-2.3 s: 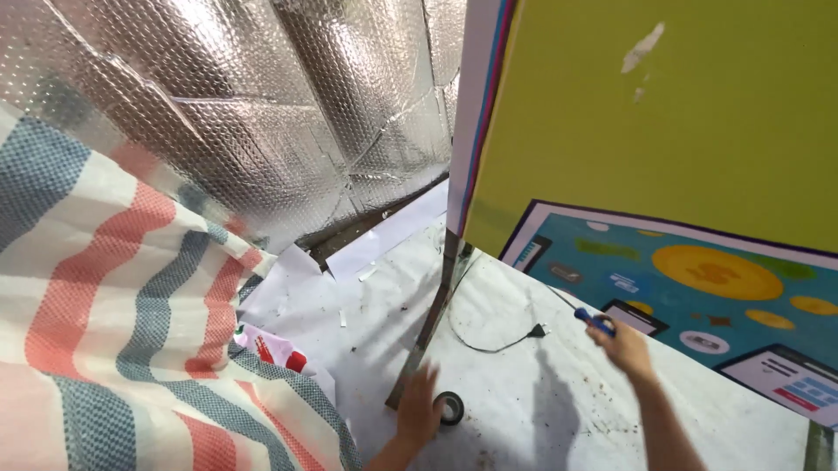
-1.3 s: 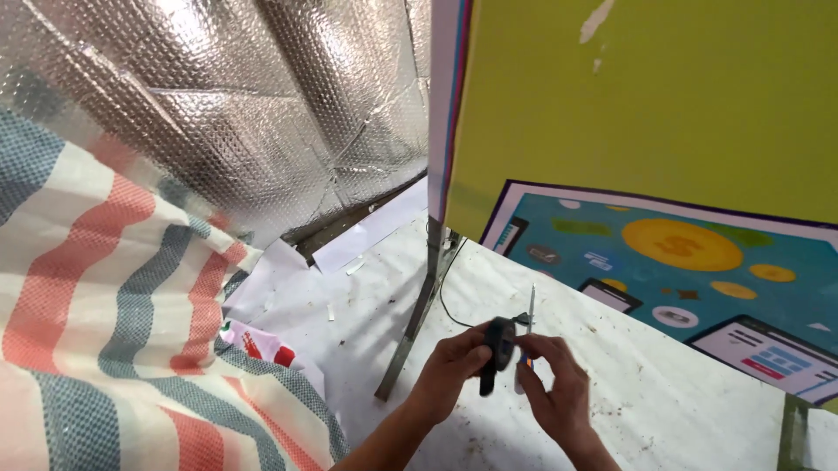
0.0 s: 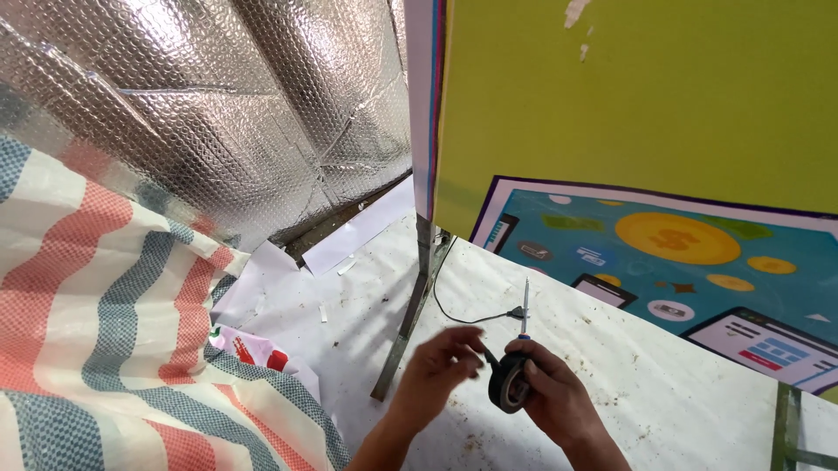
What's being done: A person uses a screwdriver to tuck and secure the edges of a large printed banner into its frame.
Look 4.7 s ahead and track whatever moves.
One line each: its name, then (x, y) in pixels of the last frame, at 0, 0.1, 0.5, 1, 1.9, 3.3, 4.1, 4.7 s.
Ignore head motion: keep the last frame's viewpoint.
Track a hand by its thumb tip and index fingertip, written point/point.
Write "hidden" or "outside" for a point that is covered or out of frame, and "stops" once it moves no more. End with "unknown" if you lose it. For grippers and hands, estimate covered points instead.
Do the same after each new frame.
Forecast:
roll of black tape: (509, 382) (508, 381) (494, 387) (484, 361) (506, 326) (517, 352) (540, 310) (595, 349)
left hand: (476, 363)/(485, 340) (484, 373)/(496, 354) (480, 364)/(482, 365) (476, 358)/(478, 358) (463, 260)/(464, 249) (497, 339)/(502, 321) (535, 263)/(530, 269) (582, 317)/(611, 302)
right hand: (525, 362)/(508, 350) (525, 357)/(506, 347) (509, 368)/(501, 357) (484, 374)/(491, 348) (515, 322)/(510, 329) (524, 355)/(519, 356) (557, 303)/(551, 304) (614, 343)/(611, 351)

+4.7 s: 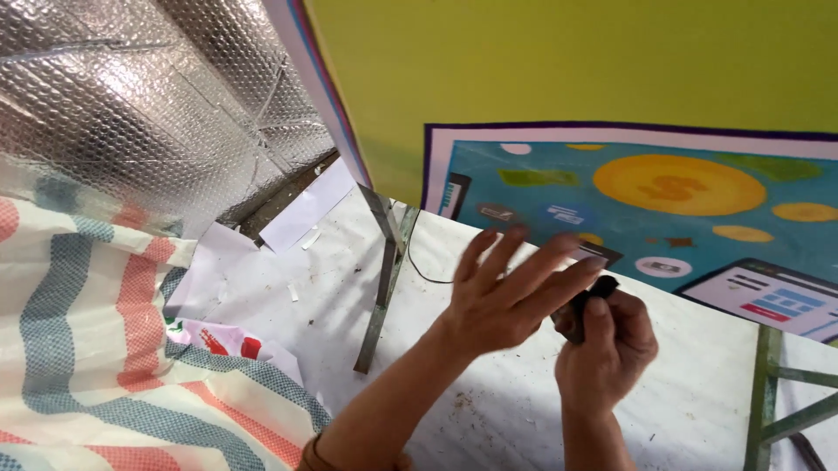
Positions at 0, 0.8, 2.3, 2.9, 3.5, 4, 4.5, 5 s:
roll of black tape: (577, 314) (696, 384) (527, 318) (500, 321) (514, 328) stops
large green printed banner: (589, 131) (675, 121) (600, 97) (600, 97) (600, 97) (636, 7) (639, 25) (631, 35)
left hand: (560, 283)/(593, 262) (752, 315)/(765, 296) (469, 275)/(470, 279) (379, 177)/(347, 128) (390, 142)/(358, 99) (397, 149)/(382, 116) (388, 153)/(383, 134) (396, 157)/(377, 128)
right hand: (599, 300)/(595, 309) (720, 391)/(720, 392) (521, 348)/(522, 308) (495, 322)/(486, 310) (486, 298)/(470, 284) (378, 51)/(369, 69) (372, 82)/(382, 85) (378, 86)/(391, 96)

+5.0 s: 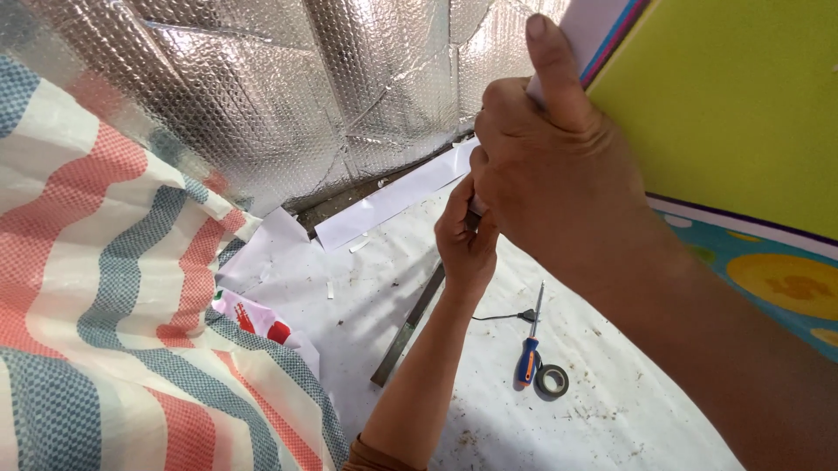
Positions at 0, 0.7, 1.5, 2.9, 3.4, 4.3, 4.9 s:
large green printed banner: (720, 150) (705, 165) (701, 169) (693, 183) (690, 189) (698, 181) (699, 185)
left hand: (493, 204)/(481, 175) (492, 218)/(454, 180) (496, 222)/(427, 179) (481, 209)/(479, 179) (480, 206)/(477, 180) (491, 204)/(473, 181) (487, 215)/(468, 183)
right hand: (512, 147)/(518, 157) (494, 161)/(505, 179) (483, 162)/(493, 175) (528, 276)/(516, 246) (513, 264)/(503, 256) (511, 266)/(506, 264) (512, 269)/(505, 266)

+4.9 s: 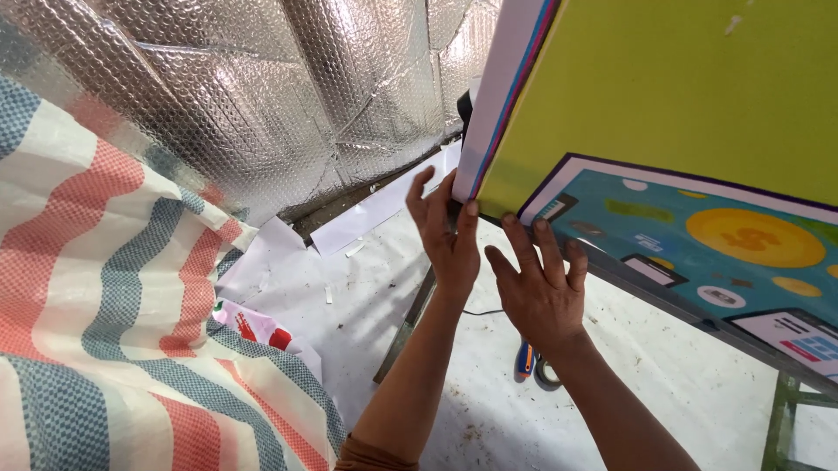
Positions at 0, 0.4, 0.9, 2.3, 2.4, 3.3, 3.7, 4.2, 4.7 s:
blue-handled screwdriver: (525, 353) (525, 353) (525, 353) (528, 341) (521, 337) (485, 364) (479, 350) (485, 362) (481, 352)
large green printed banner: (674, 164) (664, 167) (668, 172) (672, 163) (664, 158) (654, 167) stops
black power cord with plug: (475, 313) (475, 313) (475, 313) (475, 313) (475, 313) (459, 304) (474, 258) (495, 246) (499, 245)
left hand: (473, 201)/(453, 173) (478, 194)/(461, 168) (491, 178)/(470, 136) (490, 171)/(470, 126) (478, 191)/(463, 151) (397, 236)/(391, 249) (412, 312)/(409, 296) (405, 327)/(406, 301) (369, 297)/(367, 278)
right hand: (502, 254)/(494, 251) (502, 255)/(492, 252) (498, 251)/(492, 250) (515, 366)/(518, 356) (507, 365)/(509, 355) (482, 400)/(498, 367) (478, 401)/(477, 360) (483, 411)/(472, 373) (493, 412)/(480, 368)

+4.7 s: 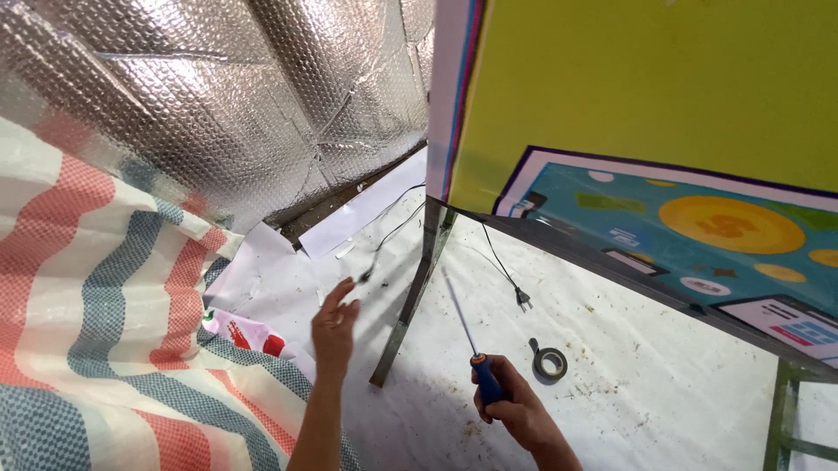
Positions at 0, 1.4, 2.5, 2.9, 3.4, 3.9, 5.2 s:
blue-handled screwdriver: (475, 352) (500, 332) (487, 320) (474, 305) (497, 321) (525, 341) (646, 469)
black power cord with plug: (488, 242) (503, 254) (508, 265) (507, 265) (507, 264) (507, 276) (507, 276)
left hand: (359, 302)/(356, 283) (448, 222)/(434, 214) (439, 234)/(421, 212) (443, 223)/(423, 213) (448, 220)/(428, 214) (448, 230)/(413, 183) (708, 353)/(717, 324)
right hand: (490, 413)/(475, 368) (497, 365)/(496, 344) (489, 353)/(488, 331) (476, 346)/(486, 314) (494, 359)/(500, 330) (541, 381)/(546, 339) outside/(655, 469)

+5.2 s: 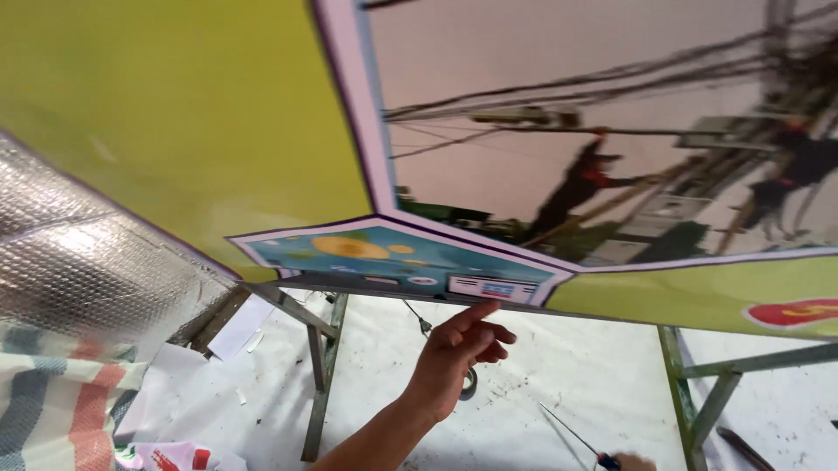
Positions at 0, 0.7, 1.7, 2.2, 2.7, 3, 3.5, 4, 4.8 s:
blue-handled screwdriver: (592, 450) outside stops
large green printed banner: (445, 157) (465, 156) (482, 69) (497, 62) (503, 59) (492, 73) (475, 106) (463, 121) (490, 139)
left hand: (487, 332)/(498, 305) (462, 326)/(472, 323) (407, 289)/(417, 307) (414, 282)/(424, 298) (408, 289)/(418, 297) (404, 293)/(413, 290) (401, 299)/(411, 290) (402, 300)/(414, 293) (560, 341)/(569, 349)
right hand: outside/(601, 446) (672, 340)/(680, 381) unknown

